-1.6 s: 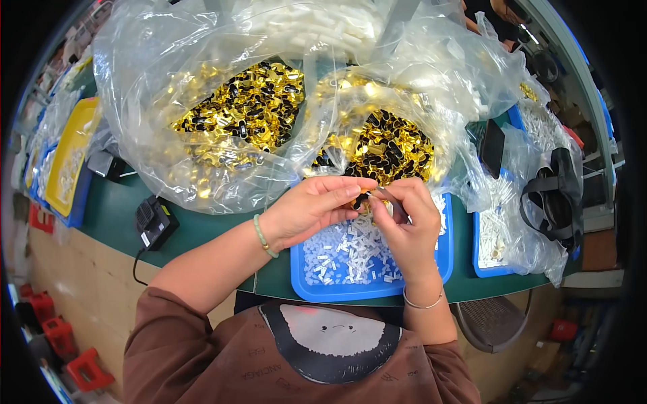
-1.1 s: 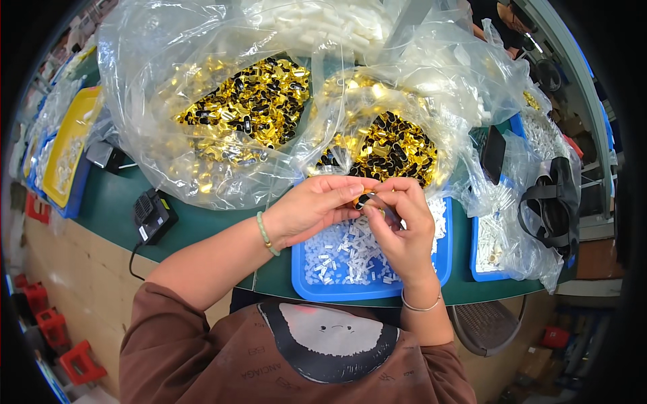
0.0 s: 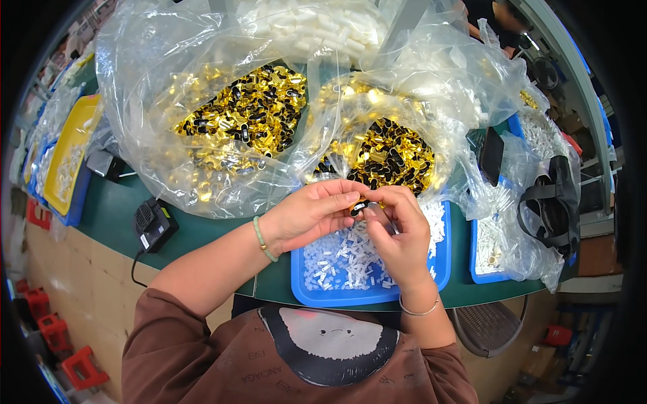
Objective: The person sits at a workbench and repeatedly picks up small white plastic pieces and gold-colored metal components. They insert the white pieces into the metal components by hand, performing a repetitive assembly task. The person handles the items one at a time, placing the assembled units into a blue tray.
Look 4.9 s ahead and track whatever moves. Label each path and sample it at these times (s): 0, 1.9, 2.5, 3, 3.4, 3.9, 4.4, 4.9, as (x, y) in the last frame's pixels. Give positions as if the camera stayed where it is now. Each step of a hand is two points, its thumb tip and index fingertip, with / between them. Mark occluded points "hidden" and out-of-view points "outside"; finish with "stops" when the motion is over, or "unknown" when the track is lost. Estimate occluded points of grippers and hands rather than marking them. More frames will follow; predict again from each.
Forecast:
metal tweezers: (388, 219) (408, 225) (419, 228) (404, 210) (429, 226) hidden hidden hidden
left hand: (351, 194)/(366, 191) (351, 212)/(362, 197) (350, 211)/(360, 200) (352, 206)/(366, 197) (349, 206)/(361, 203) (354, 210)/(366, 188) (354, 214)/(364, 199) (348, 210)/(363, 200)
right hand: (367, 218)/(371, 198) (385, 222)/(393, 215) (393, 222)/(404, 215) (406, 220)/(421, 213) (407, 219)/(419, 213) (383, 223)/(378, 204) (381, 226)/(375, 204) (380, 223)/(384, 211)

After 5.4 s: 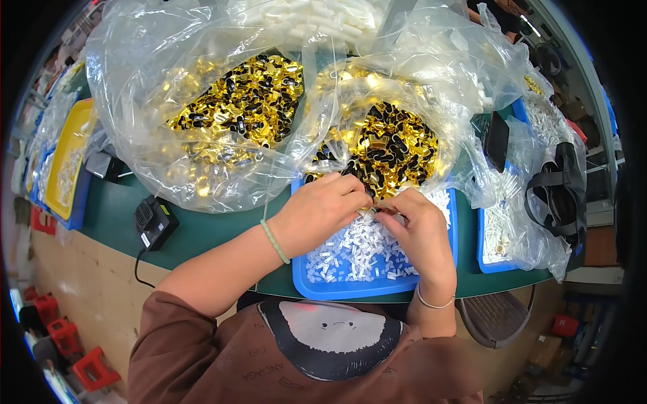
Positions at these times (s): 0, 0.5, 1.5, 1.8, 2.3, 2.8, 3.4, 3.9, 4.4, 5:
metal tweezers: (389, 211) (394, 211) (423, 203) (413, 206) (406, 212) (403, 215) (399, 210) (396, 209) (389, 212) (387, 214)
left hand: (355, 218)/(365, 206) (349, 220)/(359, 209) (361, 195)/(375, 190) (361, 191)/(376, 191) (361, 190)/(377, 190) (361, 190)/(376, 190) (360, 191)/(375, 190) (361, 197)/(377, 190) (359, 207)/(374, 197) (356, 206)/(374, 197)
right hand: (383, 220)/(385, 205) (393, 217)/(392, 203) (390, 204)/(395, 195) (385, 205)/(391, 197) (378, 207)/(387, 200) (374, 207)/(386, 205) (378, 203)/(389, 198) (376, 208)/(378, 188) (371, 214)/(371, 193) (368, 216)/(369, 196)

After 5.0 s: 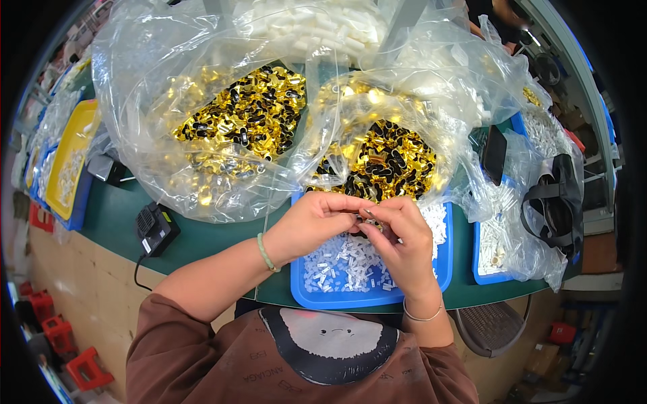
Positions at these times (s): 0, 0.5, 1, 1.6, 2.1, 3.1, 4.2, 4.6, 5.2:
metal tweezers: (384, 227) (380, 228) (385, 223) (336, 263) (385, 236) (409, 210) (410, 217) (407, 218) (408, 210)
gold and black metal component: (362, 218) (359, 217) (356, 209) (351, 193) (363, 195) (370, 200) (366, 202) (366, 204) (370, 211)
left hand: (354, 219)/(372, 210) (356, 218)/(371, 210) (355, 216)/(365, 201) (352, 199)/(360, 181) (349, 193)/(362, 186) (360, 205)/(372, 197) (361, 212)/(366, 202) (364, 210)/(368, 196) (364, 220)/(373, 204)
right hand: (366, 228)/(367, 210) (363, 229)/(367, 211) (366, 227)/(370, 211) (341, 269)/(337, 259) (360, 239)/(363, 229) (385, 214)/(382, 210) (383, 216)/(387, 203) (382, 217)/(381, 208) (384, 219)/(379, 210)

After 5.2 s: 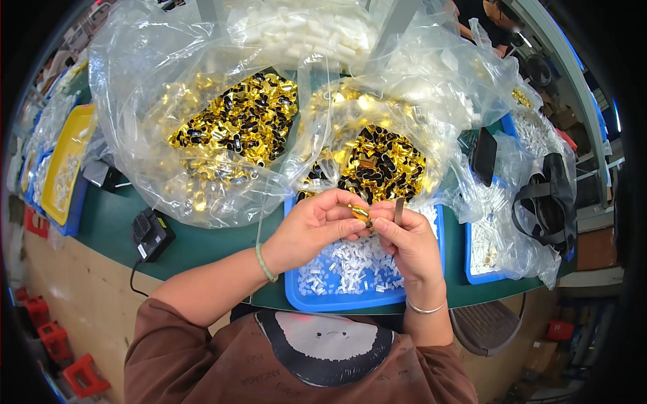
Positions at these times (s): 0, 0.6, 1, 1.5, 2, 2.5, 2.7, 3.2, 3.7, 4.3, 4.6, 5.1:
metal tweezers: (398, 213) (397, 213) (403, 213) (407, 221) (368, 241) (342, 245) (359, 239) (385, 223) (332, 251) (405, 227) (405, 229) (399, 233)
gold and black metal component: (361, 214) (363, 223) (349, 209) (332, 189) hidden hidden hidden hidden hidden hidden hidden hidden
gold and black metal component: hidden hidden hidden hidden hidden hidden (343, 212) (349, 207) (343, 198) (356, 217) stops
left hand: (355, 224)/(364, 208) (356, 230)/(368, 214) (348, 221)/(363, 200) (331, 194)/(333, 169) (324, 232)/(338, 222) (331, 225)/(337, 212) (335, 221)/(343, 204) (345, 208)/(355, 197) (342, 200)/(351, 188) (354, 220)/(363, 207) stops
right hand: (375, 222)/(370, 214) (375, 228)/(370, 224) (377, 218)/(372, 208) (379, 213)/(379, 205) (355, 245)/(356, 234) (351, 248)/(350, 240) (355, 242)/(357, 233) (366, 229)/(364, 218) (343, 253)/(341, 246) (371, 222)/(375, 212) stops

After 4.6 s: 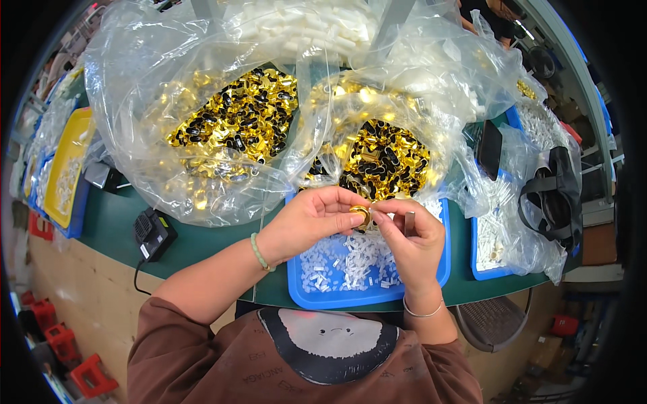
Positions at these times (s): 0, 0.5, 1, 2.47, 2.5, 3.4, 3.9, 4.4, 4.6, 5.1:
metal tweezers: (409, 224) (404, 229) (401, 233) (390, 236) (390, 236) (359, 236) (381, 222) (382, 237) (384, 232) (407, 214)
gold and black metal component: (360, 214) (360, 216) (361, 217) (355, 204) (354, 204) (352, 193) (359, 206) (350, 194) (349, 194) (355, 207)
left hand: (358, 217)/(366, 206) (357, 219)/(367, 205) (358, 221)/(367, 207) (354, 210)/(359, 198) (354, 210)/(359, 197) (343, 195)/(354, 182) (351, 207)/(361, 195) (342, 193)/(352, 178) (341, 192)/(352, 178) (346, 195)/(364, 192)
right hand: (377, 217)/(378, 208) (377, 219)/(380, 208) (379, 224)/(379, 211) (381, 221)/(370, 204) (381, 221)/(370, 204) (363, 240)/(363, 232) (366, 225)/(371, 216) (377, 247)/(385, 238) (379, 239)/(382, 229) (387, 219)/(391, 209)

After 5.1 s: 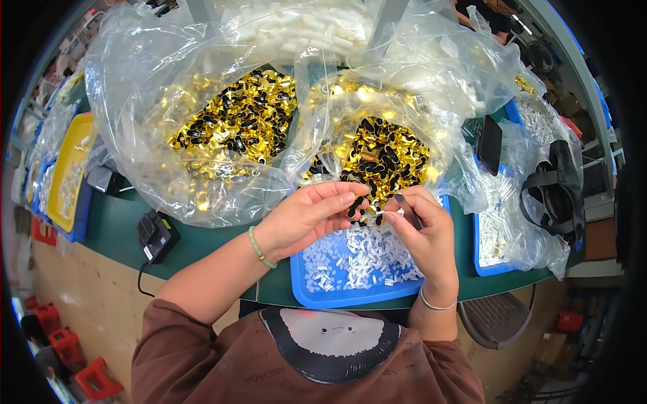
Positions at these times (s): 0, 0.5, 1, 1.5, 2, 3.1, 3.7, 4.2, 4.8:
metal tweezers: (407, 211) (378, 217) (374, 216) (373, 218) (372, 221) (377, 224) (369, 229) (381, 221) (424, 224)
gold and black metal component: (356, 205) (356, 209) (357, 206) (356, 207) (359, 208) (355, 217) (349, 221) (356, 214) (347, 213)
left hand: (346, 194)/(364, 191) (349, 195)/(367, 192) (350, 198)/(367, 193) (351, 197)/(368, 194) (354, 201)/(370, 196) (353, 219)/(367, 211) (351, 221)/(367, 220) (351, 215)/(371, 206) (354, 219)/(367, 214)
right hand: (388, 216)/(391, 207) (365, 217)/(370, 209) (363, 216)/(370, 210) (360, 217)/(369, 211) (362, 217)/(372, 212) (361, 229)/(363, 211) (357, 232)/(358, 216) (366, 222)/(367, 207) (425, 210)/(410, 218)

